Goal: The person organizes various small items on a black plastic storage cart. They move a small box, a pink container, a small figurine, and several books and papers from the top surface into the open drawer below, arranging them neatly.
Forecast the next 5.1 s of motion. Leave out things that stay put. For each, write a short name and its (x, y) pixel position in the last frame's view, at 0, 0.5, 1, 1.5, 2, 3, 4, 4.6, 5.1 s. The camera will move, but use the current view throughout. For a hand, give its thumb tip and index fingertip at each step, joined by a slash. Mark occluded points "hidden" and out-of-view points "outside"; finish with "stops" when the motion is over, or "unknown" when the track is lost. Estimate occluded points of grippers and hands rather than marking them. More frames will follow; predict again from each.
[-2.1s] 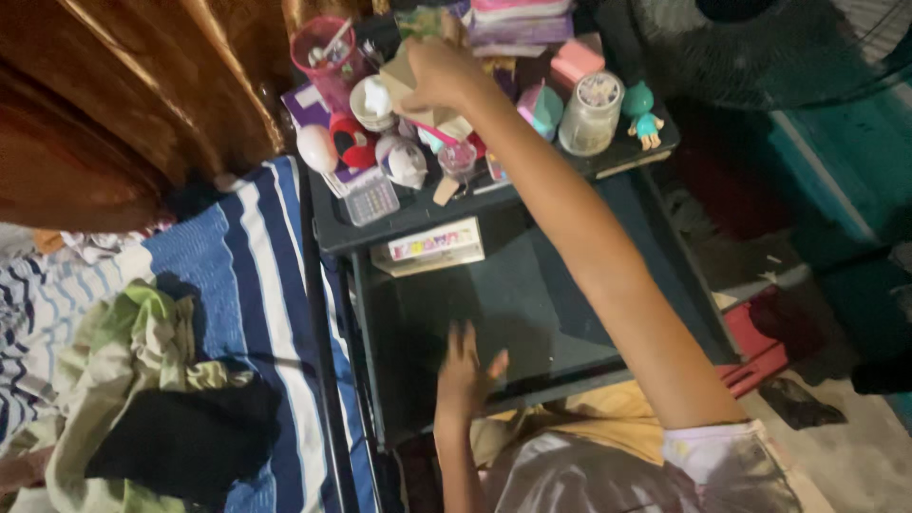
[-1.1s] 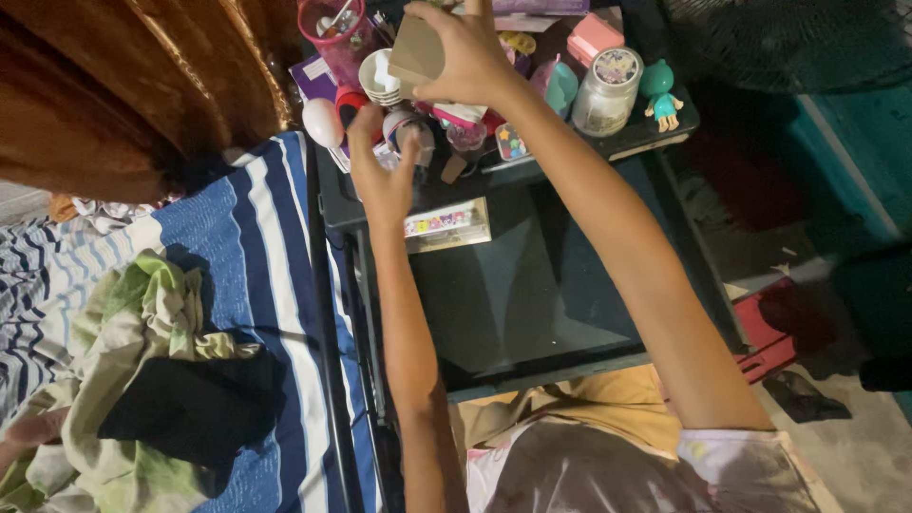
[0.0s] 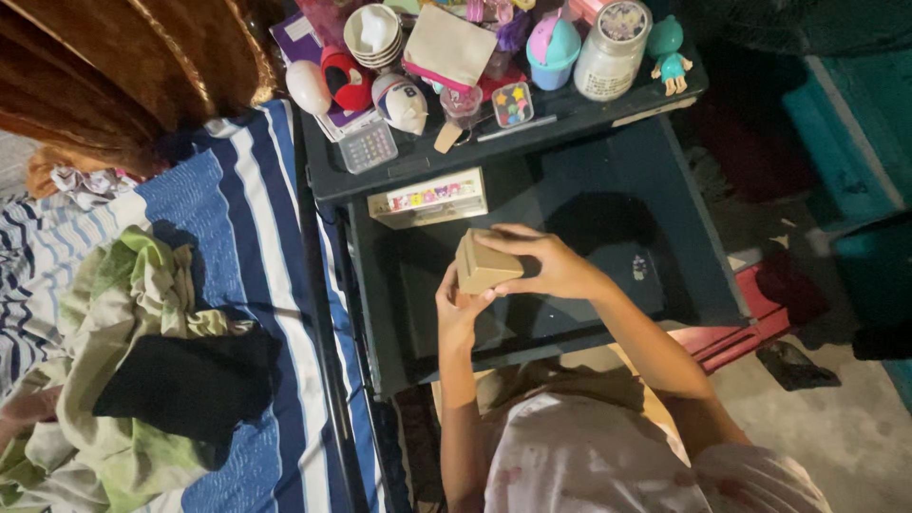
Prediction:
small tan cardboard box: (484, 261) (432, 259) (414, 247) stops
pink cup of small items: (328, 14) (328, 14) (328, 14) (328, 14) (328, 14) (299, 32) (523, 191) (507, 168) (509, 175)
left hand: (494, 292)/(472, 250) (458, 300)/(434, 282) (461, 294)/(429, 268) (454, 291)/(429, 272) (361, 88)/(288, 58) (331, 36)/outside (474, 299)/(446, 274) (473, 279)/(464, 263) (482, 279)/(478, 258)
right hand: (500, 296)/(479, 239) (447, 276)/(427, 241) (435, 265)/(408, 242) (448, 239)/(423, 208) (401, 8)/outside (452, 131)/(450, 21) (511, 220)/(546, 156) (488, 180)/(523, 125) (579, 79)/(659, 13)

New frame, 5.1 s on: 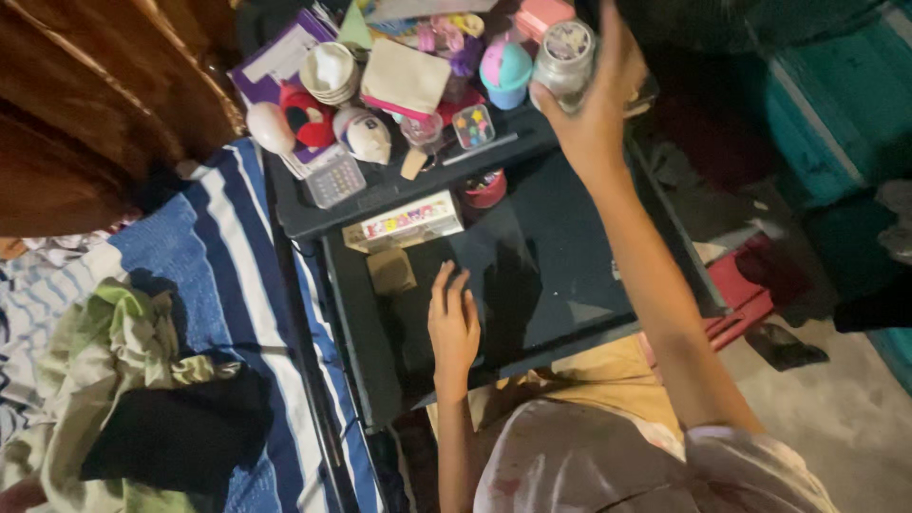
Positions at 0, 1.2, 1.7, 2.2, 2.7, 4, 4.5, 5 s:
white glass jar: (564, 64) (529, 162) (521, 169) stops
blue and pink cupcake-shaped container: (506, 73) (506, 73) (506, 73) (500, 73) (574, 193) hidden hidden (556, 151)
small salmon-pink box: (543, 16) (543, 16) (543, 16) (543, 16) (543, 16) (553, 106) (560, 169) (534, 269)
left hand: (467, 294)/(462, 274) (461, 275)/(429, 255) (449, 277)/(425, 260) (452, 275)/(441, 265) (461, 277)/(449, 265) (521, 252)/(512, 235) (505, 254)/(502, 242) (537, 277)/(523, 254)
right hand: (539, 91)/(607, 24) (498, 157)/(526, 123) (531, 168)/(558, 150) (478, 91)/(492, 42) (563, 207)/(583, 167) (557, 139)/(562, 82) (549, 198)/(558, 151) (544, 301)/(539, 265)

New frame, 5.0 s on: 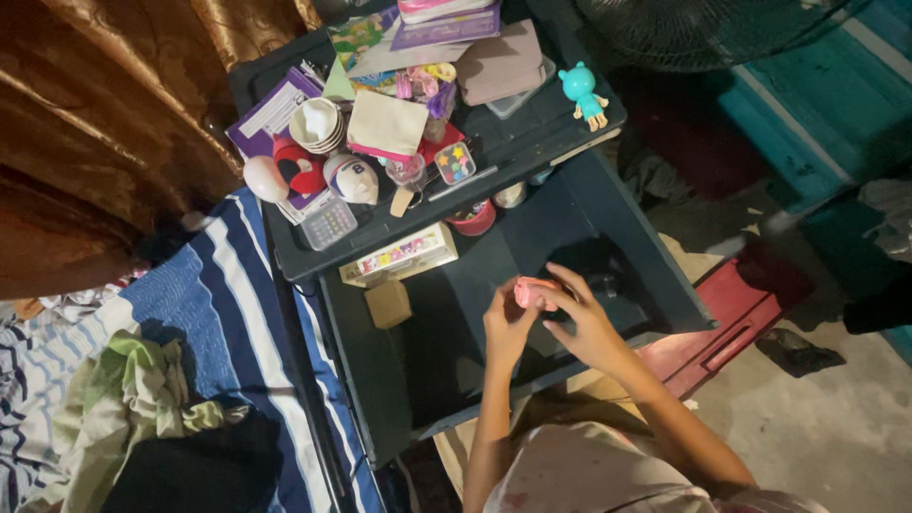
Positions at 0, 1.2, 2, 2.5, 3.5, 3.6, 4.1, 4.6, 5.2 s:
small salmon-pink box: (532, 292) (474, 241) stops
small clear box of colorful stars: (455, 162) (455, 162) (517, 242) (508, 233) stops
cream pouch with pink zipper: (386, 125) (386, 125) (386, 125) (386, 125) (388, 120) (391, 111) (536, 232) (543, 213) (539, 218)
left hand: (537, 299)/(522, 277) (433, 333)/(429, 316) (450, 327)/(438, 311) (502, 277)/(491, 249) (433, 310)/(393, 287) (425, 324)/(386, 303) (431, 349)/(403, 331) (450, 326)/(431, 303) (474, 297)/(451, 268)
right hand: (546, 322)/(536, 288) (493, 214)/(487, 201) (517, 259)/(512, 226) (521, 246)/(516, 217) (432, 129)/(401, 116) (437, 117)/(402, 102) (556, 214)/(544, 203) (554, 199)/(563, 163) (566, 231)/(558, 212)

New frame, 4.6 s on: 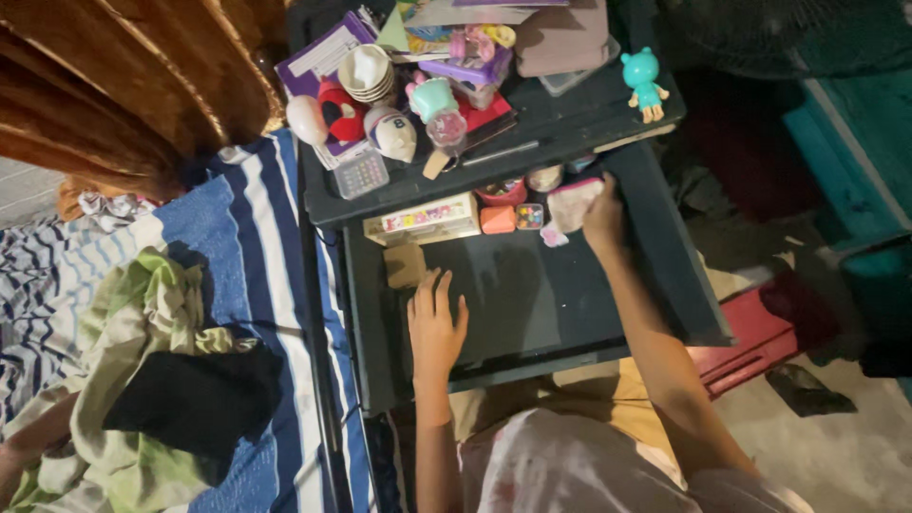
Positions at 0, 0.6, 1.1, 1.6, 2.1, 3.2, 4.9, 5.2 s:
cream pouch with pink zipper: (574, 204) (569, 208) (576, 208) (569, 207) (589, 213) (571, 68) stops
stack of white paper cups: (366, 73) (366, 73) (366, 73) (366, 73) (366, 73) (366, 73) (389, 62) (546, 146)
left hand: (460, 299)/(446, 273) (489, 276)/(472, 243) (471, 287)/(449, 259) (552, 261)/(549, 237) (469, 286)/(465, 269) (427, 310)/(415, 292) (443, 503)/outside (476, 312)/(490, 312)
right hand: (588, 192)/(604, 157) (594, 226)/(590, 205) (599, 78)/(607, 54) (585, 191)/(598, 189) (596, 216)/(614, 189) (536, 39)/outside (393, 92)/(407, 45) (552, 187)/(556, 96)

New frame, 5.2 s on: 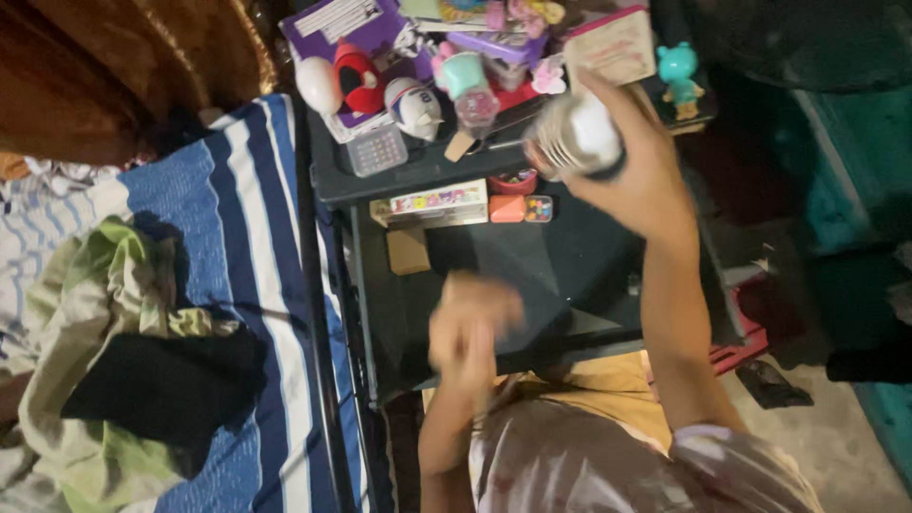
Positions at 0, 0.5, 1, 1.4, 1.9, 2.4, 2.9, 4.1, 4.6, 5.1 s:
small clear box of colorful stars: (539, 209) (534, 202) (532, 200) (534, 196) (551, 203) (568, 210) (586, 217) (607, 200) stops
stack of white paper cups: (577, 135) (589, 204) (586, 197) (602, 203) (615, 195) (559, 201) (555, 191) stops
left hand: (490, 303)/(505, 303) (531, 236)/(528, 202) (509, 232)/(509, 217) (537, 211)/(541, 181) (558, 220)/(568, 185) (553, 271)/(525, 238) (520, 241)/(503, 216) (444, 243)/(442, 235) (325, 128)/(327, 120) (306, 52)/(266, 53)
right hand: (570, 178)/(587, 84) (562, 218)/(594, 166) (559, 211)/(582, 161) (566, 212)/(600, 169) (578, 213)/(612, 166) (528, 226)/(540, 173) (554, 234)/(569, 193) (592, 229)/(589, 217) (583, 259)/(574, 256) (577, 251)/(569, 250)

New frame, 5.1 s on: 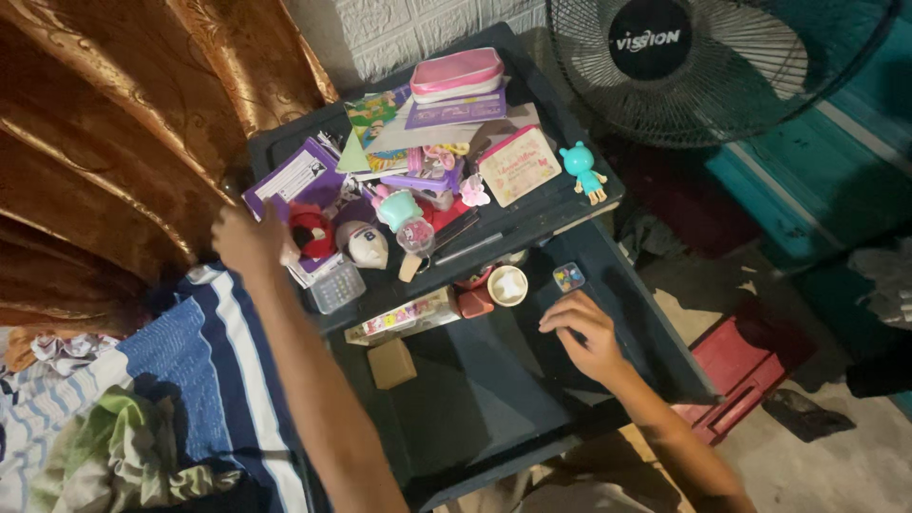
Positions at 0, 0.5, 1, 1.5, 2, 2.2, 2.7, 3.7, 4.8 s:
red plush toy: (312, 231) (313, 225) (284, 229) (266, 260) (264, 265) (263, 265) (286, 233) (337, 210) (337, 210)
pale pink egg-shaped toy: (286, 248) (270, 245) (255, 243) (249, 282) hidden hidden hidden (279, 226) (279, 226)
stack of purple books and papers: (304, 190) (304, 190) (299, 194) (298, 204) (287, 218) (290, 218) (241, 134) (572, 303) (523, 343)
left hand: (276, 200)/(241, 210) (325, 225)/(288, 207) (293, 231)/(252, 220) (253, 259)/(239, 248) (258, 259)/(240, 248) (261, 261)/(241, 247) (305, 233)/(253, 214) (455, 359)/(455, 339) (507, 372)/(498, 358)
right hand: (555, 324)/(547, 326) (388, 226)/(365, 206) (315, 186)/(321, 181) (304, 207)/(332, 140) (308, 162)/(328, 153) (304, 205)/(320, 181) (258, 126)/(292, 116) (607, 325)/(612, 297) (583, 328)/(582, 296)

